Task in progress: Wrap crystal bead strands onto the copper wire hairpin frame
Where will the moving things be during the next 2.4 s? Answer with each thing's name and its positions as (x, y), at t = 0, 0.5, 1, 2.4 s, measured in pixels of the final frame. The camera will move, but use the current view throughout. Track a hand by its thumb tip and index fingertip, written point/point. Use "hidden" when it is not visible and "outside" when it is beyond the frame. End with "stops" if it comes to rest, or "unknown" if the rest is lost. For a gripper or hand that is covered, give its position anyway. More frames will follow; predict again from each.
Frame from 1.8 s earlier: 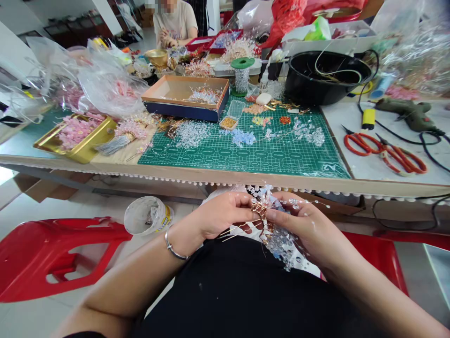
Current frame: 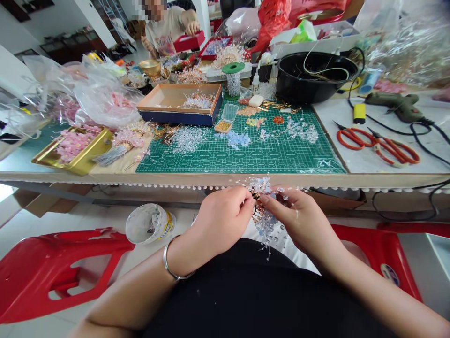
copper hairpin with blue crystal beads: (262, 210) (266, 206) (245, 178) (246, 159)
left hand: (251, 200)/(247, 211) (254, 207)/(253, 218) (243, 187)/(239, 204) (231, 172)/(240, 157)
right hand: (263, 198)/(261, 202) (265, 192)/(262, 195) (298, 176)/(294, 167) (247, 166)/(262, 176)

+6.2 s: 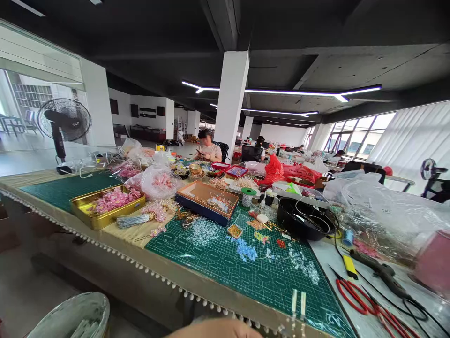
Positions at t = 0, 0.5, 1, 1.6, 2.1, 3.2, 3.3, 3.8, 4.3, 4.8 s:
copper hairpin with blue crystal beads: hidden outside outside (277, 321) outside (283, 298) (277, 284) (276, 228) (286, 203) (297, 194)
red-handled snips: (388, 319) (388, 319) (388, 319) (388, 319) (388, 319) (388, 319) (388, 319) (391, 317) (395, 301) (320, 227)
left hand: outside (246, 320)/(265, 319) outside outside outside (272, 284)/(267, 290) (269, 277)/(264, 283) (270, 227)/(267, 229) (282, 204)/(278, 206) (293, 195)/(291, 196)

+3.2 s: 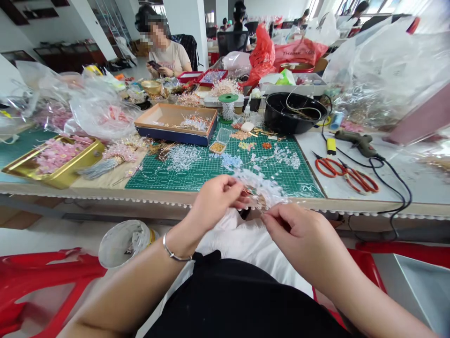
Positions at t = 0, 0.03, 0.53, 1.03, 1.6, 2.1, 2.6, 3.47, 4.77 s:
copper hairpin with blue crystal beads: (259, 192) (252, 183) (252, 122) (270, 85) (287, 70) (286, 75) (311, 115) (292, 173) (296, 191)
red-handled snips: (356, 178) (356, 178) (357, 174) (366, 161) (310, 113) (310, 120) (335, 164) stops
left hand: (246, 185)/(242, 190) (243, 179)/(239, 186) (243, 123)/(241, 129) (264, 88)/(257, 95) (281, 72)/(279, 75) (283, 78)/(280, 81) (302, 118)/(296, 122) (282, 173)/(277, 178) (291, 195)/(280, 194)
right hand: (266, 214)/(270, 227) (267, 213)/(271, 228) (360, 171)/(367, 174) (364, 143)/(361, 145) (304, 92)/(298, 106) (305, 108)/(306, 114) (327, 141)/(320, 138) unknown

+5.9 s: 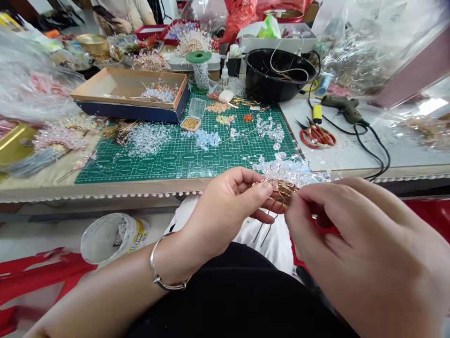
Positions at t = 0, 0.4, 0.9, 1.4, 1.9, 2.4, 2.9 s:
copper hairpin with blue crystal beads: (283, 184) (285, 186) (286, 190) (286, 192) (283, 194) stops
left hand: (279, 184)/(268, 186) (281, 187)/(269, 189) (280, 192)/(270, 193) (281, 195)/(269, 196) (279, 196)/(269, 199) (277, 197)/(268, 197) (275, 196)/(267, 197)
right hand: (301, 202)/(306, 217) (304, 202)/(312, 226) (305, 205)/(308, 218) (305, 207)/(311, 224) (306, 209)/(308, 220) (301, 209)/(307, 224) unknown

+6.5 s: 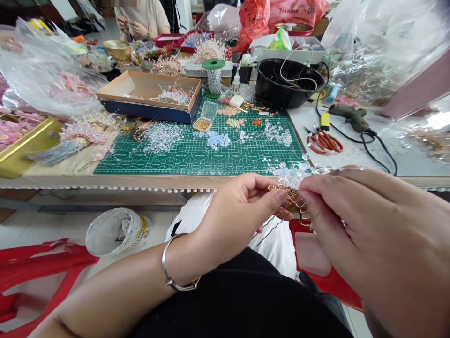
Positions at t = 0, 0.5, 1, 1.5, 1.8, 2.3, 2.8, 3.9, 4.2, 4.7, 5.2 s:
copper hairpin with blue crystal beads: (293, 191) (294, 189) (295, 188) (297, 188) (298, 189) (297, 188) (295, 188) (296, 189) (297, 190) (304, 193) (306, 195)
right hand: (312, 205)/(306, 206) (310, 202)/(314, 221) (304, 198)/(305, 208) (307, 204)/(310, 206) (311, 209)/(314, 214) (308, 200)/(309, 202) (306, 198)/(313, 208) (308, 201)/(313, 190) (306, 201)/(311, 186) (317, 217)/(324, 219) (319, 215)/(321, 218)

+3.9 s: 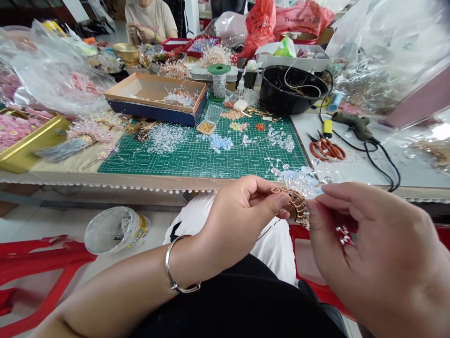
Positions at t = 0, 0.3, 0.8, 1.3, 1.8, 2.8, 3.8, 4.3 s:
copper hairpin with blue crystal beads: (298, 195) (299, 196) (306, 200) (308, 202) (305, 203) (300, 204) (302, 193) (296, 159)
left hand: (293, 194)/(285, 200) (294, 194)/(285, 201) (292, 196)/(288, 203) (298, 200)/(289, 207) (298, 201)/(288, 210) (297, 201)/(291, 208) (297, 192)/(290, 198) (287, 149)/(271, 156)
right hand: (310, 208)/(315, 197) (308, 208)/(314, 194) (318, 225)/(325, 227) (320, 223)/(322, 225) (317, 222)/(320, 232) (318, 216)/(312, 224) (315, 206)/(309, 222) unknown

